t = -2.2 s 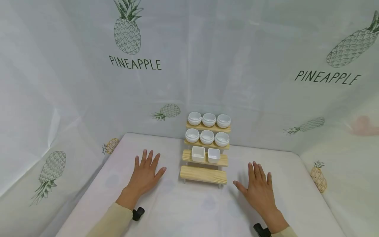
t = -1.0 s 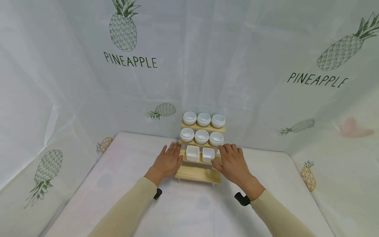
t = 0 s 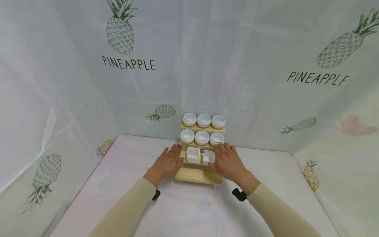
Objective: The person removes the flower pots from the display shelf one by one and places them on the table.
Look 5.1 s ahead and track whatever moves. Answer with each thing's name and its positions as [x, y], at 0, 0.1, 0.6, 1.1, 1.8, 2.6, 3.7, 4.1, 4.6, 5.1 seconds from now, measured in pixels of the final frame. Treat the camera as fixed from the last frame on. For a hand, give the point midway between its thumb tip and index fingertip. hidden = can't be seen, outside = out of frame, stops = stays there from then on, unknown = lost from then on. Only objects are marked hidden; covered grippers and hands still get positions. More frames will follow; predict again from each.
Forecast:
white square flower pot: [208, 157] [209, 157] [209, 164] [191, 181] [174, 192] stops
white square flower pot: [193, 155] [193, 155] [193, 155] [193, 155] [193, 155] [193, 155] [193, 155] [193, 154] [194, 156] [194, 163]
right hand: [215, 161] [215, 161] [215, 167] [196, 185] [178, 197] [176, 196] [196, 160] [196, 156] [198, 159] [198, 165]

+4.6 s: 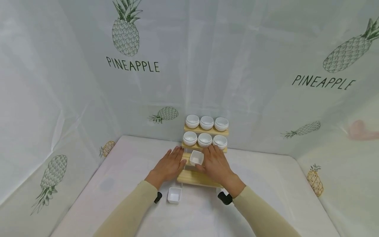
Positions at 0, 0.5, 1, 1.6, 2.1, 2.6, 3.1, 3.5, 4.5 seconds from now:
white square flower pot: [197, 158] [196, 165] [194, 181] [192, 191] [190, 194] stops
right hand: [201, 161] [201, 168] [199, 184] [196, 195] [193, 199] [192, 200] [192, 200] [192, 200] [219, 150]

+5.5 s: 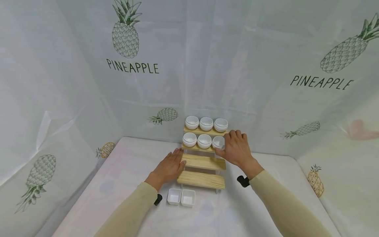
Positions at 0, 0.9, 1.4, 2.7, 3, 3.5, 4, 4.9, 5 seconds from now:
white round flower pot: [219, 143] [218, 150] [212, 175] [203, 199] stops
right hand: [224, 147] [222, 154] [216, 180] [206, 203] [205, 203] [205, 203] [206, 203] [209, 143] [208, 143]

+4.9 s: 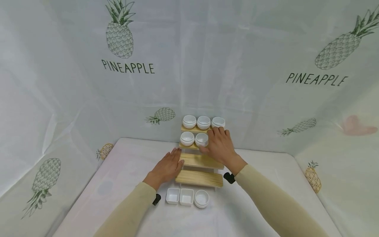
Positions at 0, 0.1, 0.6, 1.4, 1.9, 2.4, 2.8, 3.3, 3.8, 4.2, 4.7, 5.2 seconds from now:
white round flower pot: [201, 140] [201, 139] [201, 140] [202, 140] [203, 145] [208, 162] [212, 179] [219, 200] stops
right hand: [207, 142] [205, 142] [204, 142] [205, 144] [207, 149] [211, 166] [215, 183] [222, 204] [219, 204] [219, 203] [220, 197] [201, 148]

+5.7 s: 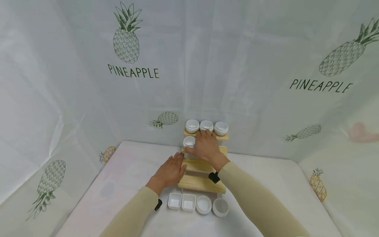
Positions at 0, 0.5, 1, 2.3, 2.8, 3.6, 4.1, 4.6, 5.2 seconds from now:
white round flower pot: [189, 143] [190, 144] [194, 145] [216, 165] [229, 179] [242, 197] [239, 213] [230, 218] [194, 215]
right hand: [193, 144] [193, 145] [197, 148] [219, 167] [233, 182] [245, 201] [243, 217] [234, 223] [196, 221]

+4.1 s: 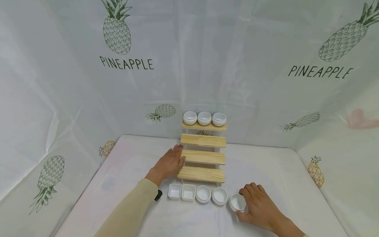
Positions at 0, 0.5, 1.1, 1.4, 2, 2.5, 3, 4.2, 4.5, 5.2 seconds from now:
white round flower pot: [237, 203] [228, 208] [192, 206] [176, 209] [170, 212] [169, 213] [170, 216] stops
white round flower pot: [219, 119] [219, 119] [219, 119] [219, 119] [219, 119] [219, 119] [219, 119] [218, 122] [219, 125] [214, 143]
right hand: [241, 207] [232, 212] [195, 211] [178, 214] [172, 215] [171, 217] [188, 178] [223, 125] [224, 127] [219, 146]

